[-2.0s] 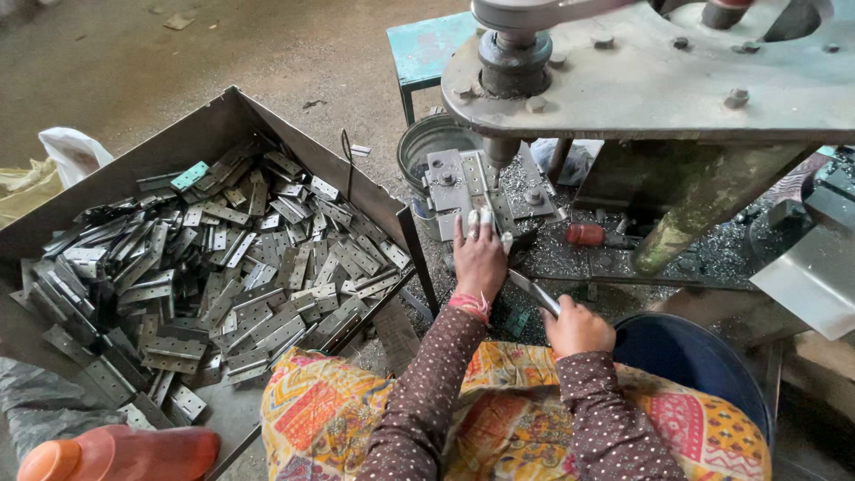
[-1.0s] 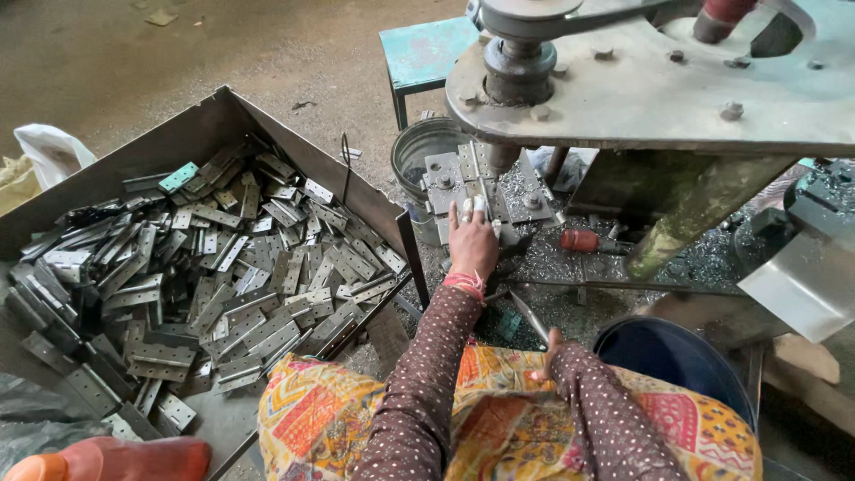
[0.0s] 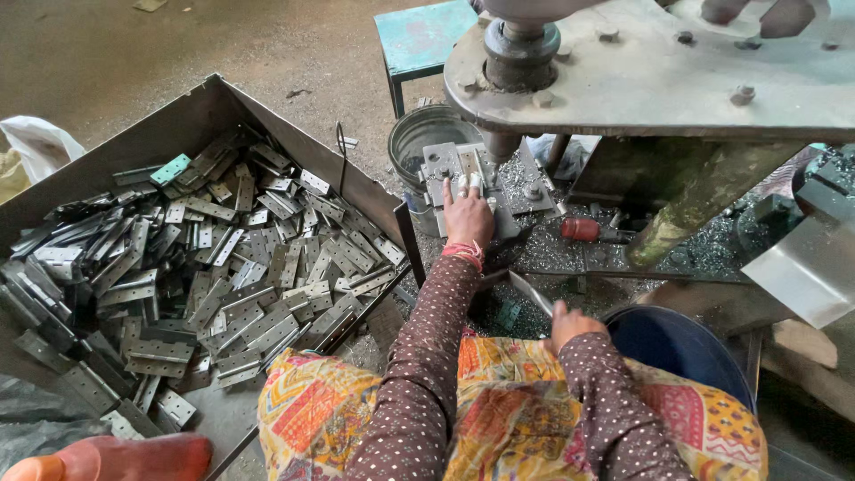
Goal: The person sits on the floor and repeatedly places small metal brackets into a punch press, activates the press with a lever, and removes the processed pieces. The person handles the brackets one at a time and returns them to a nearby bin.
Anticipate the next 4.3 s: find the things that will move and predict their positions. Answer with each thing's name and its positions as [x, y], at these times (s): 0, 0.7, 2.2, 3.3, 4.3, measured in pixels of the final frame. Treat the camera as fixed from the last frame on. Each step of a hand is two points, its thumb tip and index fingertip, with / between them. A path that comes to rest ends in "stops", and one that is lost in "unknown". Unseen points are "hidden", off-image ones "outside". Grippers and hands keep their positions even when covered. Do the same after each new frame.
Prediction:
metal press lever: [533, 294] [535, 289] [536, 287] [531, 308] [527, 313]
steel hinge with holes: [473, 168] [497, 227] [492, 208] [481, 187] [466, 170]
left hand: [484, 208]/[481, 209] [504, 260]/[495, 238] [495, 238]/[491, 218] [487, 231]/[483, 235] [480, 209]/[476, 208]
right hand: [545, 353]/[565, 320] [542, 302]/[559, 295] [544, 302]/[559, 299] [546, 364]/[561, 329] [538, 372]/[563, 317]

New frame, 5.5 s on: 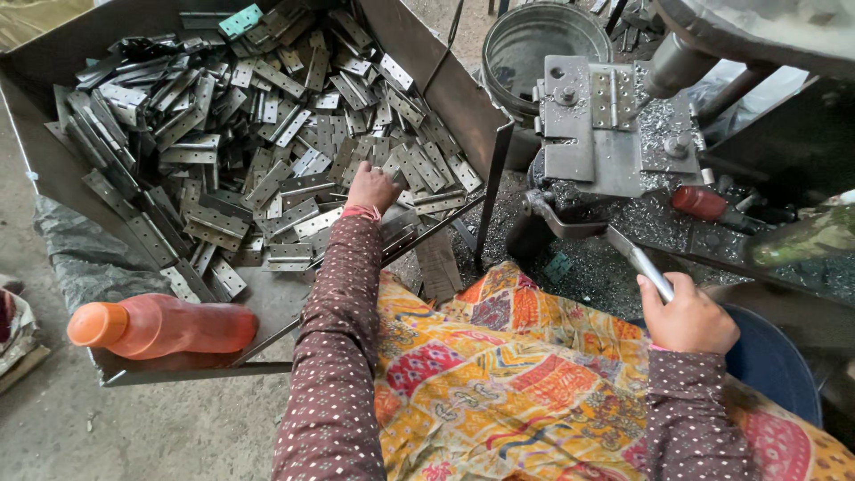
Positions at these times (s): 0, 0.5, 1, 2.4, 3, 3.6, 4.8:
metal press lever: [640, 262] [642, 261] [643, 258] [617, 271] [617, 269] [620, 270] [647, 265]
steel hinge with holes: [613, 99] [613, 99] [613, 99] [619, 62] hidden hidden hidden
steel hinge with holes: [383, 182] [455, 164] [636, 157] [621, 119] [621, 100] [623, 81] [609, 151]
left hand: [397, 188]/[387, 191] [452, 172]/[464, 165] [610, 219]/[625, 179] [608, 165]/[602, 158] [607, 155]/[602, 155] [609, 144]/[599, 155] [607, 174]/[617, 138]
right hand: [646, 275]/[668, 286] [644, 276]/[664, 285] [648, 275]/[670, 283] [611, 335]/[647, 299] [611, 336]/[645, 298] [613, 344]/[649, 298] [651, 276]/[669, 282]

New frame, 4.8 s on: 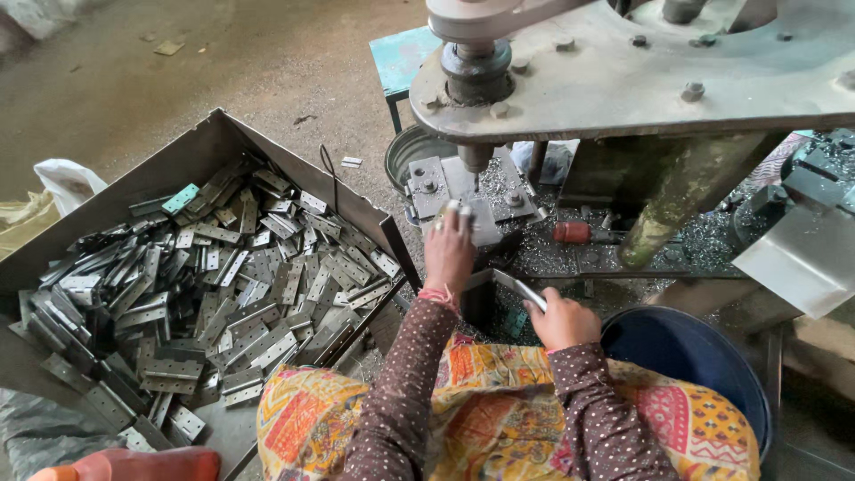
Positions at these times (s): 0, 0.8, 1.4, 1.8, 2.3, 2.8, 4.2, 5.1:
metal press lever: [522, 290] [523, 311] [522, 310] [525, 286] [522, 297] [520, 309] [518, 287] [521, 311]
steel hinge with holes: [461, 214] [465, 206] [464, 195] [461, 188] [459, 185] [453, 176] [453, 176] [453, 168]
steel hinge with holes: hidden hidden hidden hidden hidden hidden [440, 219] [465, 202]
left hand: [469, 230]/[465, 204] [473, 231]/[468, 217] [481, 228]/[469, 221] [471, 231]/[468, 235] [469, 226]/[467, 229] [459, 231]/[464, 227] [436, 255]/[454, 229] [472, 229]/[465, 228]
right hand: [527, 298]/[545, 299] [543, 359]/[557, 322] [534, 355]/[554, 321] [536, 333]/[557, 308] [539, 342]/[555, 314] [533, 358]/[550, 317] [525, 293]/[539, 295] [538, 358]/[554, 341]

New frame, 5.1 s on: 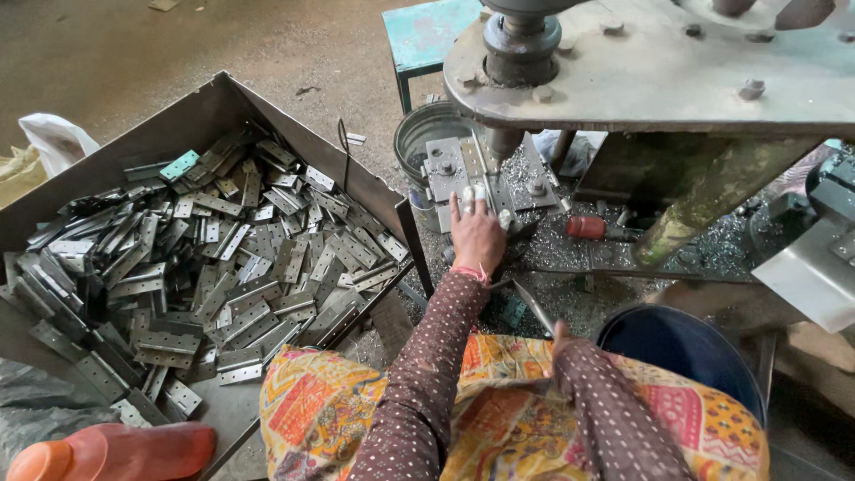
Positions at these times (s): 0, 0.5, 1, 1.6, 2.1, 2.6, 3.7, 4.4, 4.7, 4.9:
metal press lever: [534, 307] [537, 289] [541, 283] [539, 284] [538, 290] [535, 285] [539, 283] [537, 300] [538, 303] [533, 297]
steel hinge with holes: [488, 194] [485, 189] [486, 178] [481, 165] [479, 166] [509, 239] [497, 218] [491, 197] [489, 190] [484, 180]
left hand: [493, 222]/[485, 220] [495, 220]/[488, 227] [492, 217]/[485, 222] [489, 213]/[484, 221] [486, 204]/[482, 215] [496, 246]/[497, 228] [501, 252]/[489, 234] [497, 225]/[491, 219] [502, 221]/[489, 223] [495, 226]/[486, 227]
right hand: [550, 356]/[566, 340] [552, 351]/[572, 321] [555, 337]/[576, 313] [553, 344]/[574, 315] [547, 328]/[563, 307] [545, 293]/[561, 291] [547, 295]/[560, 295] [547, 353]/[567, 321] [550, 353]/[567, 317] [544, 358]/[562, 308]

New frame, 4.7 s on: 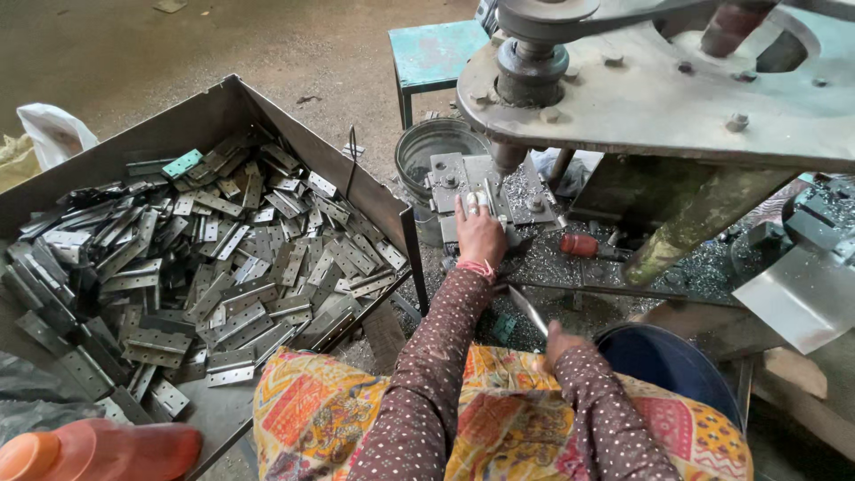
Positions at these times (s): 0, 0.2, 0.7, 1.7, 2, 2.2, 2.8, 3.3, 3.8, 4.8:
metal press lever: [529, 311] [525, 305] [529, 320] [541, 287] [544, 290] [543, 288] [540, 287] [531, 291] stops
steel hinge with holes: [486, 199] [482, 189] [483, 190] [478, 177] [478, 177] [478, 177] [478, 177] [478, 177] [478, 177] [478, 164]
steel hinge with holes: [230, 367] [230, 367] [230, 367] [230, 367] [222, 361] [225, 356] [223, 353] [332, 253] [487, 220] [488, 202]
left hand: [498, 230]/[485, 231] [490, 234]/[481, 235] [490, 223]/[483, 219] [362, 273]/[357, 254] [232, 353]/[249, 334] [237, 355]/[249, 339] [240, 371]/[234, 338] [337, 264]/[325, 240] [492, 246]/[470, 224] [492, 234]/[487, 237]
right hand: [540, 360]/[557, 326] [534, 365]/[552, 317] [535, 378]/[557, 326] [554, 308]/[571, 302] [562, 313]/[575, 310] [563, 312]/[575, 309] [559, 309]/[570, 308] [537, 302]/[550, 300] [538, 301]/[551, 301] [544, 341]/[565, 315]

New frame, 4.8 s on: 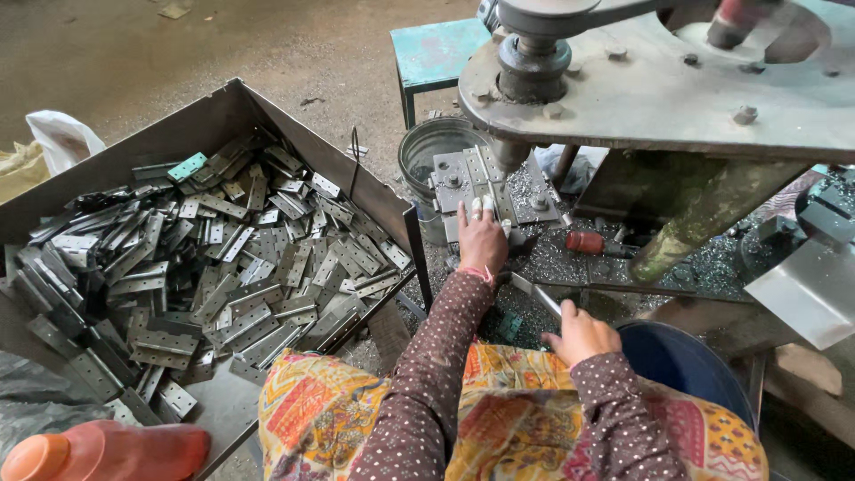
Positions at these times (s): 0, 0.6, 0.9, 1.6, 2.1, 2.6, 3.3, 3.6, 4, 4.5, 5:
metal press lever: [540, 294] [535, 296] [533, 315] [534, 322] [539, 292] [538, 298] [540, 298] [532, 313] [529, 306] stops
steel hinge with holes: [492, 202] [488, 191] [484, 181] [484, 181] [518, 238] [485, 213] [496, 212] [492, 205] [483, 196] [484, 193] [484, 188]
left hand: [497, 234]/[491, 237] [494, 228]/[484, 226] [491, 219]/[484, 224] [490, 216]/[487, 223] [510, 264]/[508, 241] [494, 231]/[495, 210] [498, 243]/[492, 230] [495, 231]/[490, 207] [495, 226]/[488, 221] [494, 230]/[487, 233] [492, 229]/[489, 230]
right hand: [548, 343]/[570, 317] [550, 349]/[571, 327] [537, 377]/[556, 339] [546, 371]/[564, 334] [547, 315]/[565, 314] [545, 316]/[563, 313] [551, 336]/[568, 323] [544, 340]/[568, 349] [542, 364]/[560, 325] [548, 350]/[568, 326] [545, 355]/[567, 327]

